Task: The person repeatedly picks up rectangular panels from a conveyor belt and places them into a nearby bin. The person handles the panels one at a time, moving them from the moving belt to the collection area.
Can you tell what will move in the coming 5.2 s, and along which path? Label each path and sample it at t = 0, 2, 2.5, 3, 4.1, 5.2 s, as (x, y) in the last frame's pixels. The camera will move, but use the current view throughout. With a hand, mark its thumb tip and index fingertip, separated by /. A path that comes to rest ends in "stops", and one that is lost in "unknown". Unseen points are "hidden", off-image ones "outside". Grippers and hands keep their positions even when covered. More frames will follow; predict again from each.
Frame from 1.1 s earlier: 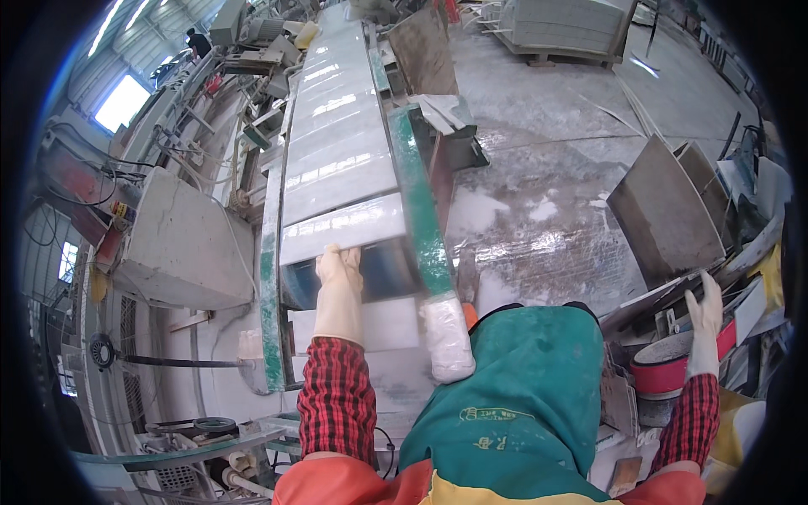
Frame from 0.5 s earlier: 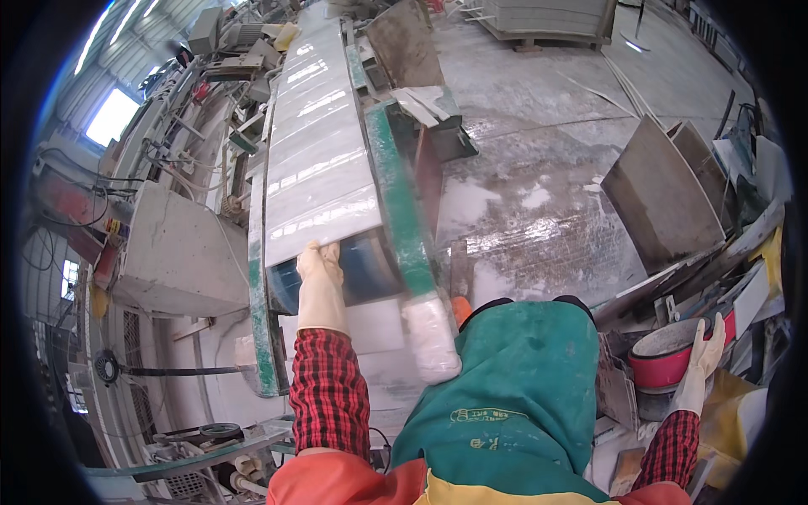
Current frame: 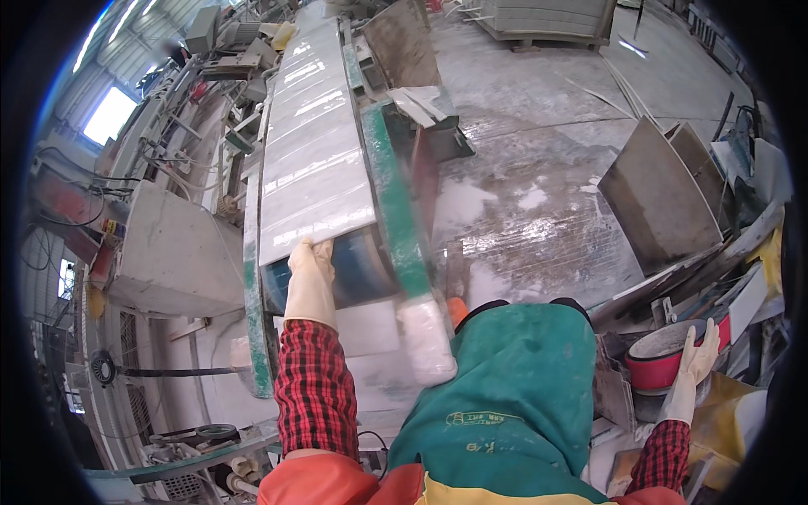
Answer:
glossy white rectangular tile: (317, 229) (311, 206) stops
glossy white rectangular tile: (749, 299) hidden hidden (728, 320) (689, 225) (321, 242)
left hand: (303, 238)/(309, 234) (437, 239)/(433, 226) (436, 240)/(433, 225) (441, 237)/(437, 225) (491, 216)/(491, 201) (312, 253)/(314, 247)

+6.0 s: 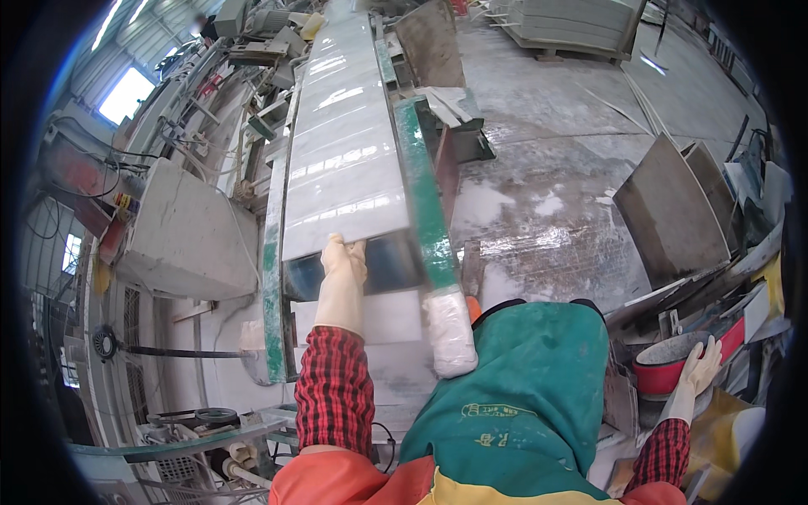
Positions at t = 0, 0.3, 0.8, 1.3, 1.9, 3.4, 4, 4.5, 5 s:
glossy white rectangular tile: (345, 227) (346, 223) (344, 222) (343, 220) (352, 210) (342, 198) stops
glossy white rectangular tile: (756, 311) (756, 311) (756, 311) (756, 311) (754, 321) hidden hidden hidden (730, 330)
left hand: (331, 233)/(343, 231) (337, 230)/(353, 233) (329, 227)/(344, 229) (321, 230)/(328, 236) (353, 219)/(351, 215) (464, 232)/(468, 214) (465, 233)/(467, 215) (464, 235)/(465, 220) (469, 233)/(467, 224)
right hand: (703, 346)/(715, 337) (700, 348)/(713, 339) (693, 350)/(709, 341) (682, 357)/(701, 346) (725, 328)/(739, 326) unknown

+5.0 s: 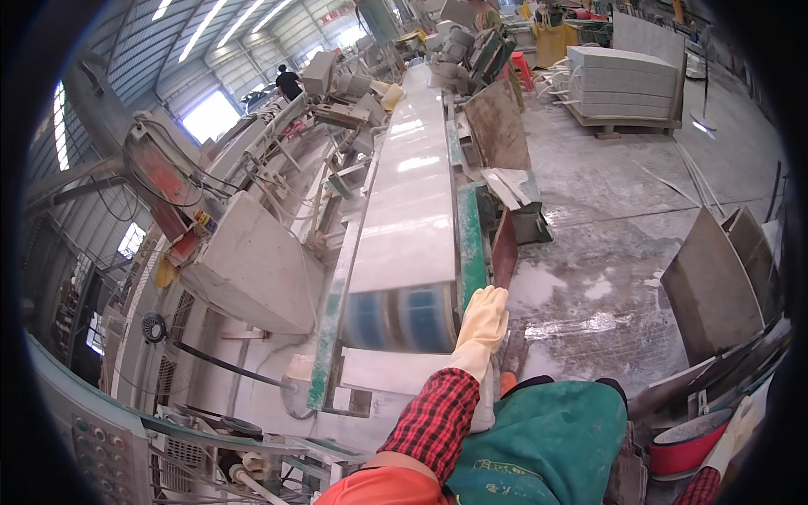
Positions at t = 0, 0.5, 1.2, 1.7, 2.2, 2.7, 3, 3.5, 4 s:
glossy white rectangular tile: (755, 404) (760, 404) hidden hidden hidden (758, 407) (755, 410) hidden (761, 358)
left hand: (507, 310)/(506, 302) (508, 311)/(507, 302) (509, 310)/(507, 303) (509, 311)/(507, 303) (509, 310)/(507, 303) (509, 310)/(506, 306) (508, 310)/(507, 305) (510, 310)/(509, 301) (523, 300)/(524, 289)
right hand: (746, 403)/(757, 401) (745, 406)/(755, 407) (741, 410)/(750, 409) (738, 413)/(748, 410) (734, 416)/(744, 412) (730, 419)/(741, 413) (725, 421)/(736, 416) (730, 415)/(744, 418) (743, 396)/(753, 378)

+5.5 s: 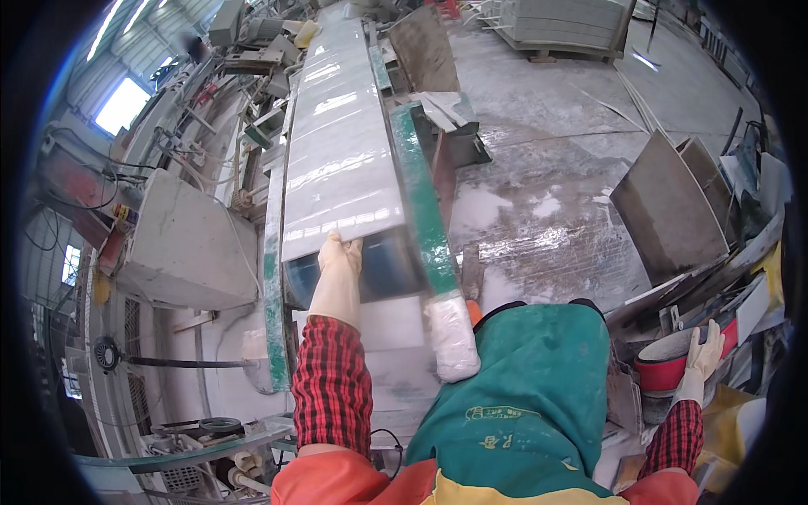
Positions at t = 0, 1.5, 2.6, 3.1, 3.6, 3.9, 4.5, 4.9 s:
glossy white rectangular tile: (343, 225) (345, 206) stops
left hand: (327, 234)/(338, 231) (465, 243)/(459, 213) (446, 236)/(434, 216) (447, 236)/(432, 213) (451, 236)/(437, 214) stops
right hand: (699, 332)/(714, 320) (731, 320)/(743, 315) (728, 318)/(738, 316) (725, 320)/(735, 319) (723, 322)/(733, 321) (721, 324)/(732, 323) (717, 327)/(727, 326) (716, 329)/(724, 328)

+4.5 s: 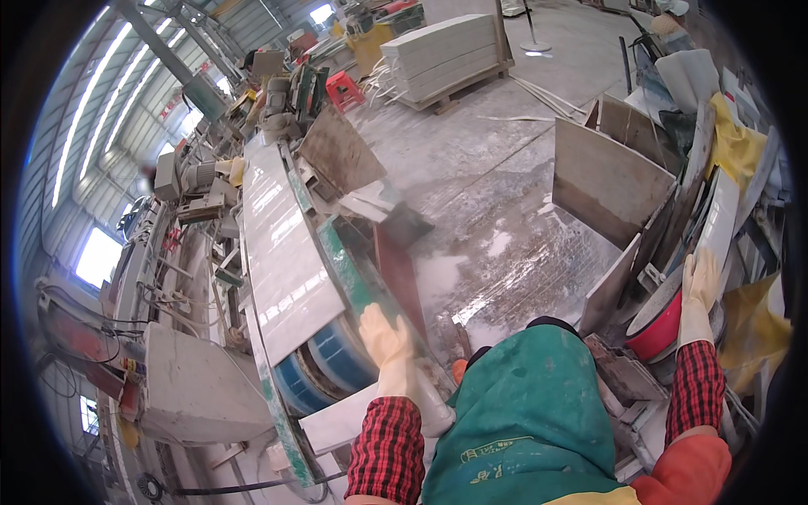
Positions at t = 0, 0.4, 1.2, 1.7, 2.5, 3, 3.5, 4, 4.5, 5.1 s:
glossy white rectangular tile: (718, 225) (716, 227) (713, 232) (713, 237) (683, 220) (329, 362) (307, 351) (307, 344) (307, 343) (312, 328)
left hand: (399, 318)/(378, 304) (400, 317)/(377, 304) (401, 317)/(378, 303) (401, 316)/(380, 303) (415, 305)/(395, 294) (373, 342)/(378, 326) (312, 360)/(314, 353) (307, 348)/(310, 345) (306, 344)/(315, 352) (352, 337)/(340, 324)
right hand: (693, 258)/(704, 248) (692, 261)/(702, 252) (689, 269)/(697, 260) (680, 276)/(695, 261) (680, 263)/(687, 239) (439, 346)/(397, 334) (562, 264)/(553, 237) (683, 271)/(693, 251) (680, 279)/(689, 259) (686, 255)/(699, 241)

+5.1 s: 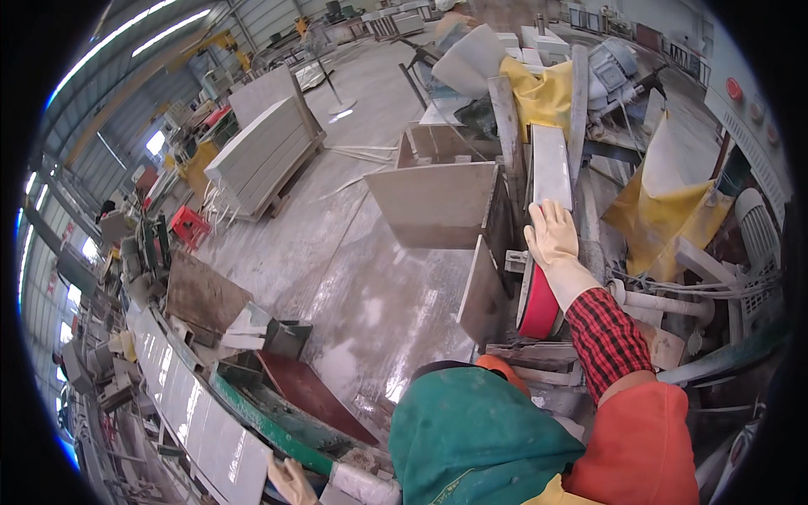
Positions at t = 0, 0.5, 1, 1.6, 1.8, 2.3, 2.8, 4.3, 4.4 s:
left hand: (286, 460)/(271, 454) (314, 431)/(296, 421) (314, 430)/(304, 424) (314, 430)/(303, 423) (315, 430)/(304, 422) stops
right hand: (532, 228)/(538, 207) (532, 208)/(544, 196) (537, 197)/(549, 196) (540, 205)/(549, 190) (541, 207)/(549, 193) (540, 211)/(548, 200) (540, 216)/(549, 202) (539, 233)/(545, 220) (539, 235)/(545, 217)

